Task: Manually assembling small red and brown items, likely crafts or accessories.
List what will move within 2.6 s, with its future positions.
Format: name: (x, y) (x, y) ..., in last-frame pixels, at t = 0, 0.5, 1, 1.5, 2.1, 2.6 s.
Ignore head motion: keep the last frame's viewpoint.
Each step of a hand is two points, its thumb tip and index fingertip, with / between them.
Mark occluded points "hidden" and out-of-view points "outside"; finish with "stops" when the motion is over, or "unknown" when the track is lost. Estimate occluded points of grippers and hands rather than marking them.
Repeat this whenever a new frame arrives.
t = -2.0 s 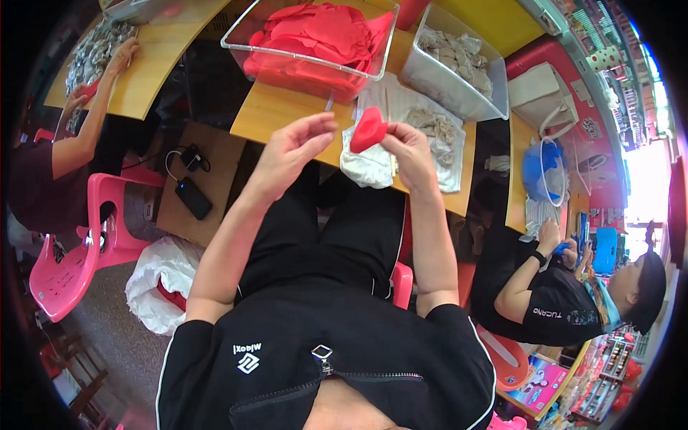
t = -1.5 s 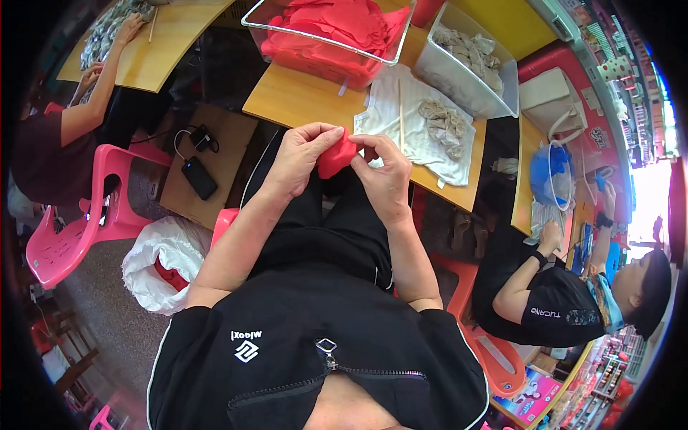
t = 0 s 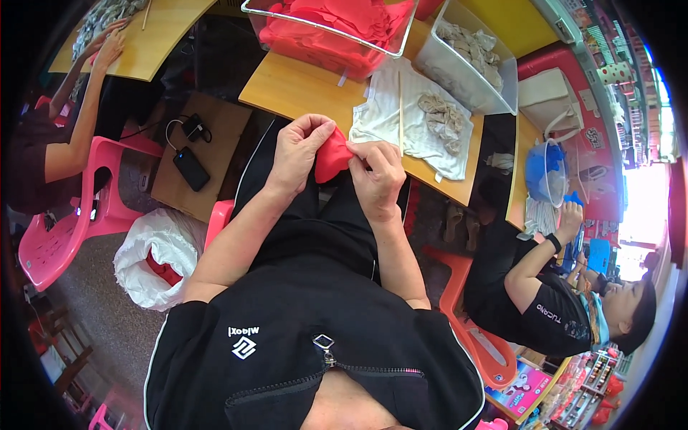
red fabric pouch: (332, 155) (317, 138) (288, 121) (296, 129) (301, 125) (291, 121)
wooden stick: (401, 114) (402, 108) (388, 124) (319, 160) (311, 157) (311, 154)
left hand: (330, 124)/(334, 125) (307, 112)/(317, 117) (275, 97)/(291, 98) (294, 108)/(293, 95) (307, 116)/(312, 118) (279, 101)/(298, 104)
right hand: (353, 156)/(354, 146) (403, 120)/(410, 114) (406, 167)/(394, 157) (344, 185)/(335, 177) (322, 169)/(309, 173) (323, 170)/(311, 173)

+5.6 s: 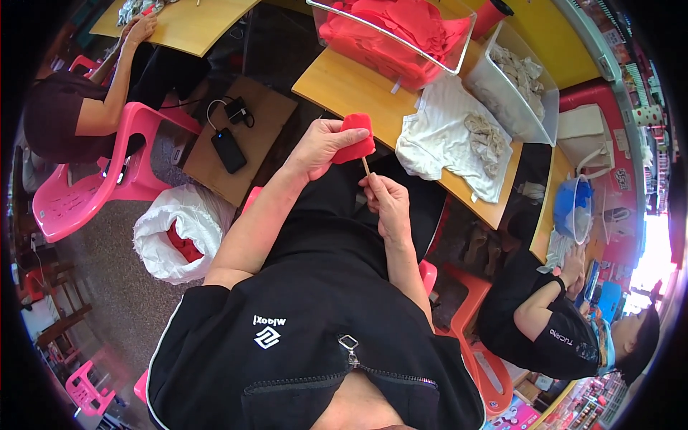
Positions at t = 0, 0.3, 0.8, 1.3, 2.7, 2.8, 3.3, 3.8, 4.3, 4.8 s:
red fabric pouch: (356, 139) (350, 139) (355, 133) (354, 134) (374, 127) (363, 131) (345, 139) (348, 138) (344, 143) (351, 137)
wooden stick: (365, 164) (362, 165) (366, 161) (366, 163) (387, 157) (381, 160) (361, 166) (361, 165) (363, 166) (366, 163)
left hand: (362, 128)/(367, 130) (360, 125)/(365, 126) (352, 110)/(367, 115) (346, 115)/(352, 112) (351, 129)/(360, 127) (346, 119)/(352, 115) (346, 125)/(349, 126) (344, 121)/(349, 125) (338, 118)/(346, 118) (342, 116)/(348, 114)
right hand: (373, 175)/(361, 185) (370, 175)/(358, 185) (374, 171)/(360, 182) (374, 172)/(362, 183) (393, 169)/(380, 177) (388, 172)/(375, 181) (370, 176)/(362, 186) (369, 175)/(360, 187) (369, 174)/(359, 182) (373, 170)/(362, 188)

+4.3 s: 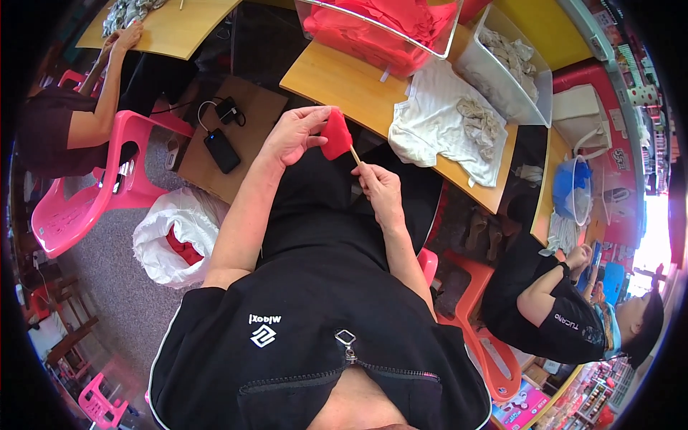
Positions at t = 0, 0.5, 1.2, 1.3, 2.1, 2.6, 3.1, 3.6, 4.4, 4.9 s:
red fabric pouch: (335, 134) (342, 128) (353, 130) (352, 130) (342, 130) (352, 140) (350, 141) (344, 136) (357, 132) (350, 134)
left hand: (327, 110)/(335, 110) (331, 108)/(337, 106) (338, 108)/(348, 108) (338, 108)/(348, 107) (340, 113)/(349, 117) (354, 125)/(361, 128) (347, 121)/(358, 131) (334, 115)/(350, 119) (352, 116)/(362, 117) (344, 118)/(355, 119)
right hand: (362, 164)/(353, 173) (366, 161)/(357, 179) (370, 160)/(359, 180) (371, 160)/(362, 179) (368, 164)/(361, 181) (368, 164)/(360, 180) (369, 160)/(366, 169) (364, 162)/(357, 181) (375, 158)/(363, 171) (369, 160)/(360, 176)

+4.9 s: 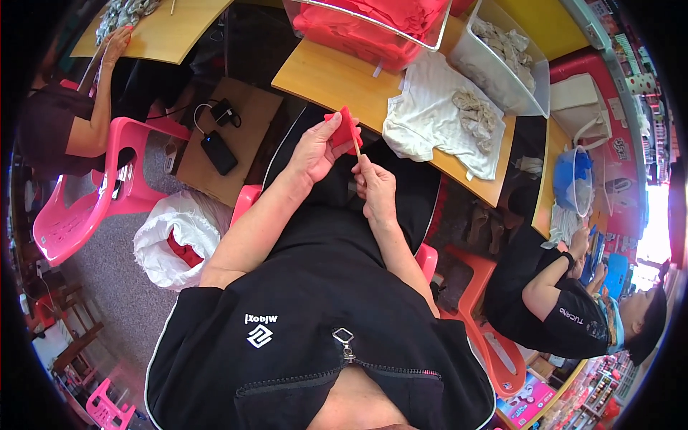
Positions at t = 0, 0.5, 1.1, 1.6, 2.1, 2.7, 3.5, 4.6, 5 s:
red fabric pouch: (344, 130) (344, 126) (347, 127) (347, 142) (342, 136) (361, 122) (342, 138) (350, 134) (351, 134)
wooden stick: (358, 152) (354, 150) (362, 151) (363, 157) (358, 157) (373, 152) (358, 155) stops
left hand: (337, 115)/(348, 115) (340, 108)/(347, 108) (343, 114)/(349, 112) (353, 136)/(360, 133) (334, 112)/(349, 117) (339, 101)/(343, 88) (338, 114)/(343, 118) (339, 113)/(345, 110) (340, 111)/(347, 109)
right hand: (365, 156)/(355, 173) (361, 158)/(353, 176) (371, 158)/(362, 173) (371, 161)/(369, 173) (365, 159)/(359, 178) (380, 154)/(368, 173) (364, 157)/(361, 171) stops

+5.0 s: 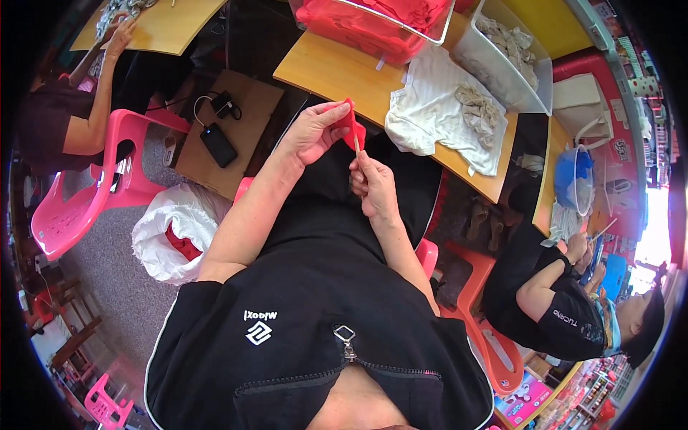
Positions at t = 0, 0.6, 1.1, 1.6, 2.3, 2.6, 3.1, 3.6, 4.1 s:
red fabric pouch: (351, 127) (348, 129) (344, 134) (347, 125) (346, 125) (334, 112) (349, 130) (357, 125) (374, 132)
wooden stick: (358, 148) (365, 151) (360, 152) (363, 147) (358, 148) (359, 140) (395, 128) (402, 124) (395, 109)
left hand: (341, 103)/(348, 102) (343, 107)/(351, 107) (345, 116)/(351, 119) (332, 100)/(342, 102) (340, 100)/(349, 104) (323, 89)/(332, 91) (314, 87)/(342, 92) (336, 100)/(341, 112) (352, 127)/(346, 99)
right hand: (364, 152)/(354, 168) (372, 154)/(366, 169) (364, 155)/(360, 168) (369, 153)/(360, 168) (364, 152)/(356, 170) (363, 152)/(361, 167) (375, 131)/(372, 131) (382, 127)/(379, 127) (393, 128)/(395, 127)

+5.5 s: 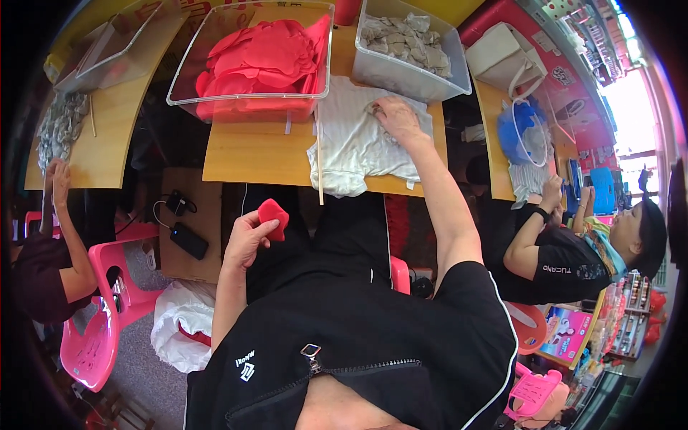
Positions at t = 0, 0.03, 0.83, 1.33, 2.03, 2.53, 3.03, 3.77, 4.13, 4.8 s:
red fabric pouch: (274, 218) (274, 218) (273, 222) (277, 224) (279, 224) (280, 226) (282, 227) stops
bunch of small brown sachets: hidden hidden (371, 151) (377, 135) (375, 139) (377, 148) (375, 141) (379, 139) stops
right hand: (378, 111)/(379, 105) (379, 110)/(379, 104) (370, 135)/(370, 132) (383, 131)/(383, 125) (373, 136)/(371, 132) (376, 149)/(390, 147) (380, 143)/(383, 134) (385, 136)/(382, 127) (379, 139)/(382, 127) (381, 144)/(382, 131)

